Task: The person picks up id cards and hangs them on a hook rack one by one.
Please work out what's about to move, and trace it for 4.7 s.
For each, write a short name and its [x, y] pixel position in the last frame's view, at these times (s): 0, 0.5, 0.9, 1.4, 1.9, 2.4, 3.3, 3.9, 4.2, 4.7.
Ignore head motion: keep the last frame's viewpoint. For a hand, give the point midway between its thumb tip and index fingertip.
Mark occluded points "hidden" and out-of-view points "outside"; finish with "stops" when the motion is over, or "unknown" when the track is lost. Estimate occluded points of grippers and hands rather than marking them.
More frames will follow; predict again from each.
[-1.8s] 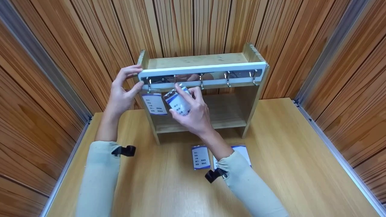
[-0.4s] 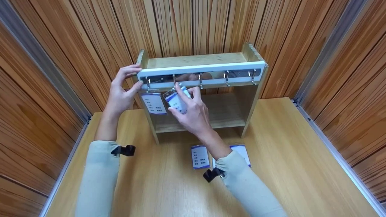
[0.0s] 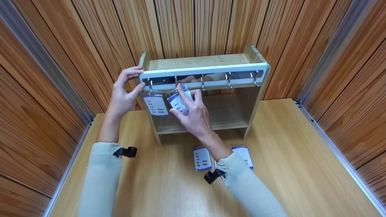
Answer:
right hand: [178, 98] [180, 99] [182, 100] [189, 110] [198, 120] [207, 131] [230, 140] [239, 145] [239, 147] [237, 149]

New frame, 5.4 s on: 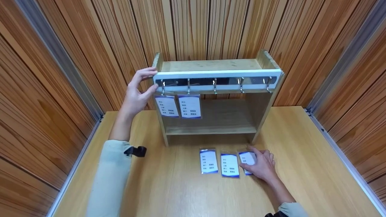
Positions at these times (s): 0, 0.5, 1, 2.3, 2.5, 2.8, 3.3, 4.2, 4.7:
blue and white ID card in clear sleeve: [248, 161] [249, 160] [251, 159] [254, 157] [253, 156] [253, 154] [253, 151] [248, 146] [246, 143]
right hand: [246, 156] [249, 155] [251, 155] [254, 156] [254, 154] [254, 152] [253, 149] [249, 144] [246, 140]

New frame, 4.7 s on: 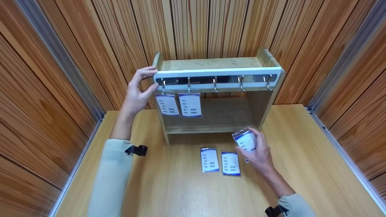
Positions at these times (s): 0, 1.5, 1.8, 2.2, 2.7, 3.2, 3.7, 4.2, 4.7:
blue and white ID card in clear sleeve: [246, 141] [227, 124] [224, 118] [222, 113] [220, 106] [218, 104] stops
right hand: [247, 139] [226, 121] [224, 115] [221, 109] [220, 103] [218, 100] [217, 99] stops

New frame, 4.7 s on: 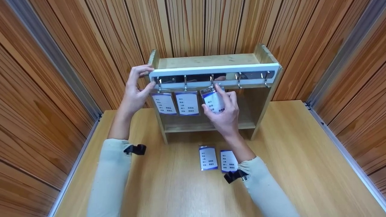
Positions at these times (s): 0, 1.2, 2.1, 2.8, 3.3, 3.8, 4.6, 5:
right hand: [213, 95] [215, 99] [223, 115] [226, 124] [230, 129] [229, 134] [223, 147] [222, 152]

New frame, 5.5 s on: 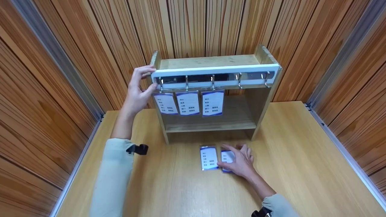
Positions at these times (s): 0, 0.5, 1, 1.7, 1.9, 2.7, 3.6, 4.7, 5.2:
blue and white ID card in clear sleeve: [228, 160] [228, 160] [227, 157] [226, 155] [228, 154] [229, 151] [229, 148] [231, 138] [231, 131]
right hand: [223, 155] [223, 155] [227, 155] [229, 155] [230, 156] [230, 154] [231, 148] [231, 135] [231, 129]

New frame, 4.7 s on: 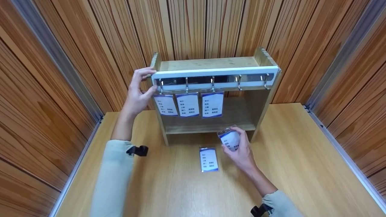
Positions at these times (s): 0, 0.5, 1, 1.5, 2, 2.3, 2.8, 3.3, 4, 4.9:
blue and white ID card in clear sleeve: [230, 139] [231, 133] [232, 127] [235, 118] [239, 110] [242, 106] [243, 102] [242, 102] [241, 102] [236, 103]
right hand: [231, 137] [230, 131] [232, 124] [235, 115] [239, 105] [242, 101] [243, 97] [242, 96] [241, 96] [240, 99]

